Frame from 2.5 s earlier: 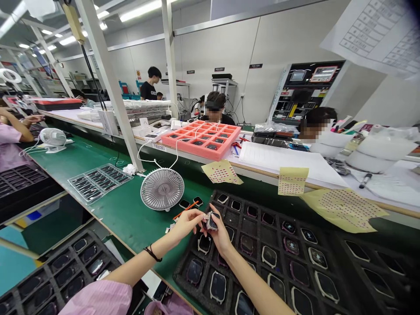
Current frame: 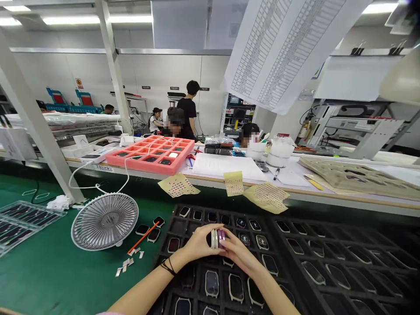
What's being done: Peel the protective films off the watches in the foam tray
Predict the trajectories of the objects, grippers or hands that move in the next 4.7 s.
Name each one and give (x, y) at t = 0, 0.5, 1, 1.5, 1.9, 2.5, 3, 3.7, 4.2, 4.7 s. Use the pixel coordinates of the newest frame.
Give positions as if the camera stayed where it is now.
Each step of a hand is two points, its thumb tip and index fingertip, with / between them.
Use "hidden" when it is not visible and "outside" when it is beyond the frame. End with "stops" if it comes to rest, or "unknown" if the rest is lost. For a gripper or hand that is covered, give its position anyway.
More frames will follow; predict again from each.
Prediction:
stack of silver and purple watches: (217, 239) (221, 250) (226, 243) (231, 242) (230, 241) (230, 241) (230, 242) (230, 243) (224, 236) (210, 231)
silver smartwatch: (213, 239) (216, 249) (211, 241) (204, 238) (203, 236) (202, 234) (193, 222) (193, 224) (182, 222) (179, 226)
left hand: (221, 253)/(224, 227) (224, 261)/(230, 240) (220, 256)/(223, 231) (209, 230)/(214, 225) (208, 230)/(212, 222) (207, 228)/(210, 220) (197, 217)/(196, 210) (195, 216)/(190, 206) (185, 221)/(191, 213) (181, 226)/(189, 220)
right hand: (220, 242)/(215, 229) (219, 250)/(216, 243) (221, 242)/(220, 236) (225, 237)/(224, 232) (224, 238)/(223, 232) (224, 239)/(224, 232) (224, 239)/(224, 233) (224, 239)/(224, 233) (217, 232)/(218, 227) (203, 229)/(204, 225)

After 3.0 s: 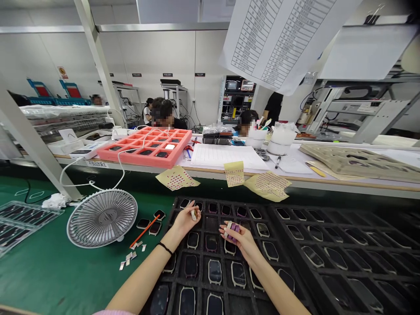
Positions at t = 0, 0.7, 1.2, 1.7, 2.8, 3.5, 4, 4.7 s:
stack of silver and purple watches: (232, 232) (232, 232) (226, 226) (211, 222) (213, 220) hidden hidden hidden
silver smartwatch: (194, 214) (193, 215) (183, 214) (180, 218) (177, 220) stops
stack of silver and purple watches: hidden hidden hidden hidden hidden hidden (176, 235) (193, 238)
left hand: (198, 209)/(197, 202) (195, 208)/(191, 198) (186, 213)/(192, 205) (182, 218)/(190, 212) (212, 229)/(215, 210) (182, 234)/(188, 231) (177, 243)/(182, 233) (192, 246)/(204, 238)
right hand: (226, 229)/(225, 223) (226, 229)/(225, 223) (219, 223)/(219, 217) (204, 220)/(205, 216) (223, 212)/(220, 212) (208, 235)/(205, 221) (191, 296)/(177, 286) (192, 294)/(180, 288)

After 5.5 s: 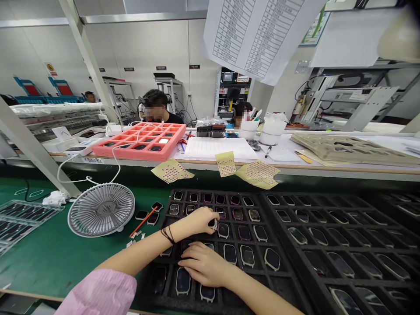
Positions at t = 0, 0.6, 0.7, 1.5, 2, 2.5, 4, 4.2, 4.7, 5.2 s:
stack of silver and purple watches: (213, 224) (225, 228) (219, 227) (151, 245) (163, 232) (159, 234) (161, 234) (158, 238) (154, 242) (156, 238)
left hand: (213, 231)/(218, 222) (222, 231)/(234, 221) (218, 231)/(228, 216) (151, 255)/(154, 221) (121, 258)/(123, 258) (129, 245)/(134, 240) (152, 231)/(158, 229) (149, 239)/(153, 236) (130, 246)/(131, 247) (130, 237)/(134, 232)
right hand: (187, 270)/(178, 267) (207, 240)/(199, 234) (217, 227)/(213, 220) (145, 238)/(148, 229) (164, 222)/(157, 226) (161, 224)/(155, 224) (159, 228)/(153, 224) (156, 231)/(149, 228) (153, 233)/(147, 229) (155, 229)/(150, 226)

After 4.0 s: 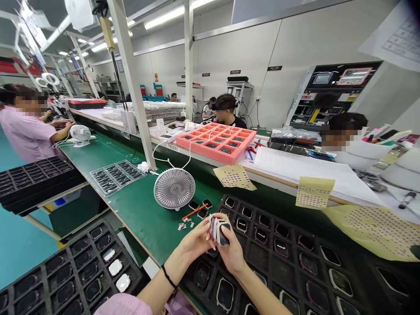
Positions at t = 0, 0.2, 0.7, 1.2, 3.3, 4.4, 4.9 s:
stack of silver and purple watches: (219, 231) (214, 232) (210, 234) (212, 231) hidden (213, 237) (212, 240)
left hand: (211, 223)/(213, 223) (206, 229)/(206, 227) (183, 224)/(184, 224) (190, 218)/(192, 215) (204, 227)/(210, 225) (201, 239)/(208, 239) (199, 242)/(208, 243)
right hand: (221, 225)/(215, 218) (216, 226)/(208, 219) (212, 225)/(206, 219) (214, 223)/(208, 217) unknown

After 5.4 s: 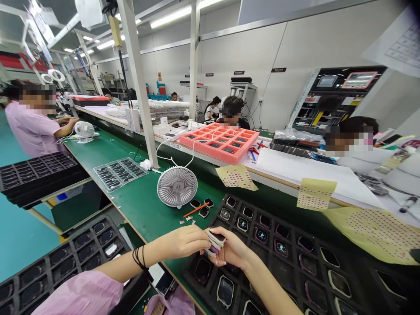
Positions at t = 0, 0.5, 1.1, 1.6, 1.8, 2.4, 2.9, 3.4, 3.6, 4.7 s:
stack of silver and purple watches: (214, 242) (205, 247) (219, 227) (223, 220) (225, 221) (226, 221) (231, 220) (243, 222) (264, 230) (281, 257)
left hand: (203, 247)/(212, 250) (200, 246)/(198, 235) (187, 218)/(187, 220) (205, 214)/(203, 216) (220, 219)/(216, 218) (220, 216)/(218, 217) (226, 219)/(228, 215) (239, 248)/(239, 212) (256, 247)/(272, 219) (282, 273)/(293, 253)
right hand: (209, 229)/(205, 241) (202, 231)/(196, 246) (220, 216)/(212, 219) (223, 213)/(219, 212) (225, 213)/(223, 211) (225, 213)/(222, 210) (232, 214)/(229, 209) (246, 216)/(242, 207) (261, 227)/(264, 214) (278, 257)/(273, 246)

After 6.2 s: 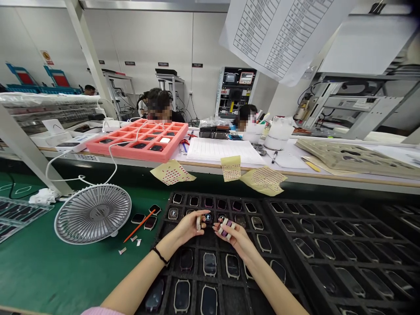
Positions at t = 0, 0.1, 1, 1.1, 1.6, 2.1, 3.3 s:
stack of silver and purple watches: (226, 228) (225, 230) (223, 232) (222, 233) (223, 234) (222, 236) (218, 242)
left hand: (205, 213)/(210, 212) (206, 218)/(212, 215) (200, 217)/(211, 212) (199, 218)/(211, 214) (177, 216)/(192, 211) (159, 216)/(177, 209) (186, 213)/(202, 208)
right hand: (222, 225)/(219, 220) (221, 227)/(218, 221) (218, 230)/(216, 224) (218, 230)/(216, 224) (217, 231)/(215, 225) (217, 232)/(214, 226) (211, 244)/(209, 233)

